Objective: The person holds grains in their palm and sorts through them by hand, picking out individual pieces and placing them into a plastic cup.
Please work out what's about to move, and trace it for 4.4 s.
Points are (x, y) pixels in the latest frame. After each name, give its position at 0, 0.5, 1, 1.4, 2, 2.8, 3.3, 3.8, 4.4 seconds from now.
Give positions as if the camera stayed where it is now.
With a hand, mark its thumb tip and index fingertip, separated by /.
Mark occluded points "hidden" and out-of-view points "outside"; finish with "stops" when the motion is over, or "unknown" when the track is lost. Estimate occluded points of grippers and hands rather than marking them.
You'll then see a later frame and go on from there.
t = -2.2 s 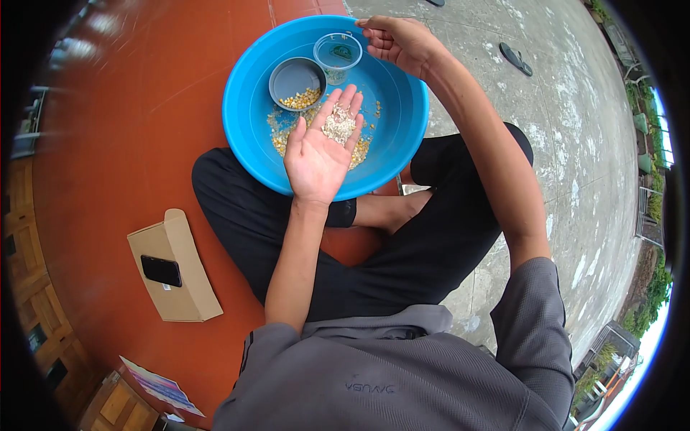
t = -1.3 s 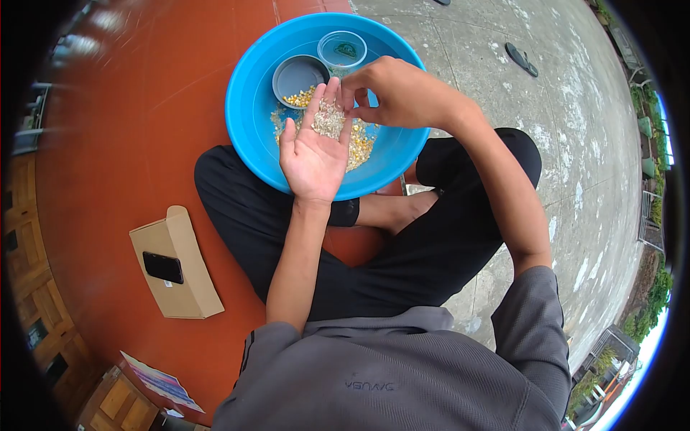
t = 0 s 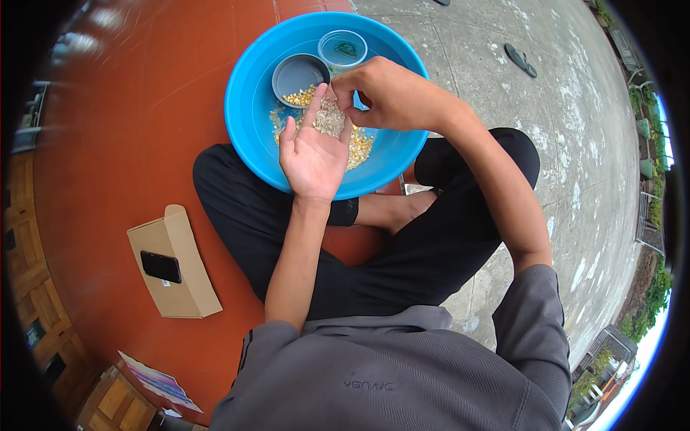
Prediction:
right hand: (354, 115)/(351, 108) (351, 125)/(331, 117) (357, 121)/(350, 118) (357, 123)/(352, 119) (354, 130)/(355, 124) (353, 134)/(355, 130) (356, 130)/(358, 126) (344, 125)/(342, 119) (337, 75)/(330, 85)

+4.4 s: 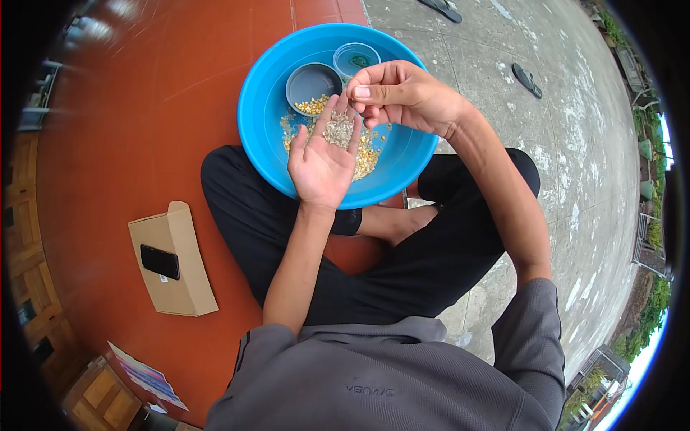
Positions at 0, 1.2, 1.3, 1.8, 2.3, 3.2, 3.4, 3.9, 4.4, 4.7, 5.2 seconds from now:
handful of pale grains: (339, 130) hidden hidden hidden (346, 132) (346, 139) (346, 140) (344, 136) (347, 138) (346, 138) (340, 147)
right hand: (355, 88)/(347, 98) (367, 34)/(362, 39) (369, 35)/(362, 39) (372, 31)/(370, 36) (362, 48)/(368, 51) (370, 37)/(371, 48) (372, 38)/(370, 50) (358, 86)/(357, 89) (356, 111)/(345, 102) (363, 107)/(355, 102) (358, 119)/(345, 118)

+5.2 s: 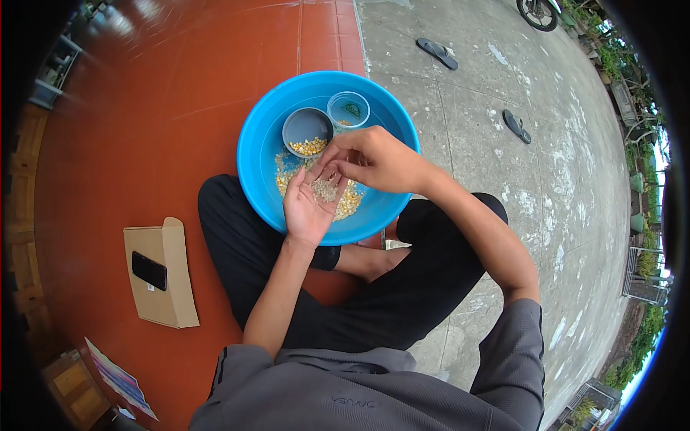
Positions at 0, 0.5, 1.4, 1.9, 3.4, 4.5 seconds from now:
right hand: (339, 169)/(328, 167) (344, 176)/(336, 171) (345, 188)/(340, 187) (345, 184)/(336, 182) (338, 166)/(333, 164) (331, 199)/(320, 191)

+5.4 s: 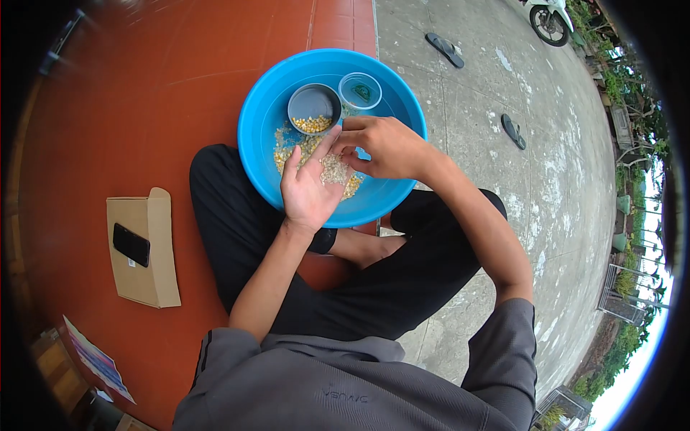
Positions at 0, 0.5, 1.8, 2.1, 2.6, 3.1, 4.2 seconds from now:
handful of pale grains: (334, 170) (335, 172) (330, 175) (334, 175) (330, 179) (329, 183) (328, 184)
left hand: (294, 145)/(341, 129) (298, 144)/(343, 132) (323, 151)/(338, 132) (332, 173)/(339, 130) (299, 147)/(339, 133) (280, 144)/(340, 132) (282, 144)/(340, 132)
right hand: (351, 160)/(343, 153) (351, 162)/(344, 159) (377, 107)/(379, 104) (367, 123)/(363, 118) (346, 167)/(342, 160) (336, 195)/(328, 185) (335, 190)/(334, 181)

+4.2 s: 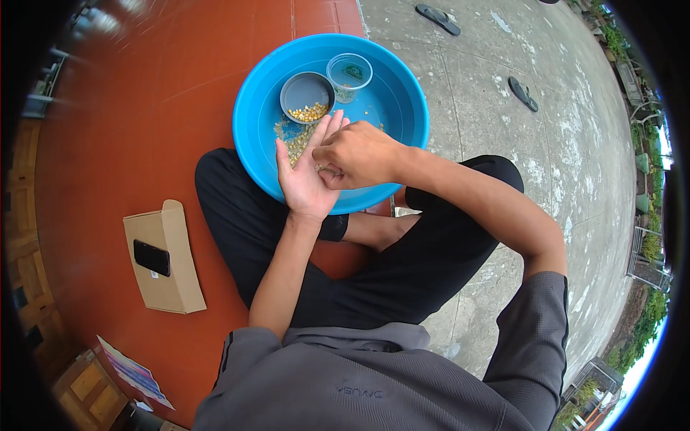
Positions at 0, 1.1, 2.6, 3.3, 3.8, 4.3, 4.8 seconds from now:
handful of pale grains: (328, 170) hidden hidden (332, 157) stops
right hand: (335, 175)/(334, 166) (338, 167)/(353, 162) (339, 169)/(338, 162) (338, 119)/(335, 110) (346, 105)/(342, 100) (338, 149)/(327, 142) (341, 150)/(329, 144)

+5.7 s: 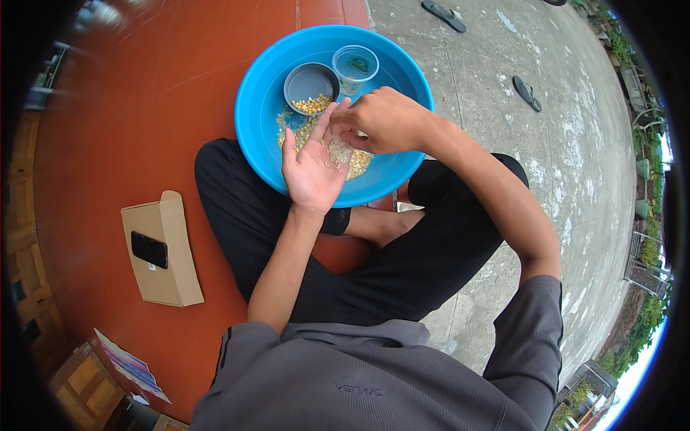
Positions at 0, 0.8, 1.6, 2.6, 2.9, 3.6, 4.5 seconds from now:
right hand: (349, 138)/(343, 129) (348, 118)/(344, 111) (352, 96)/(353, 91) (351, 143)/(341, 142) (354, 148)/(343, 145) (353, 144)/(346, 141) (353, 139)/(347, 138)

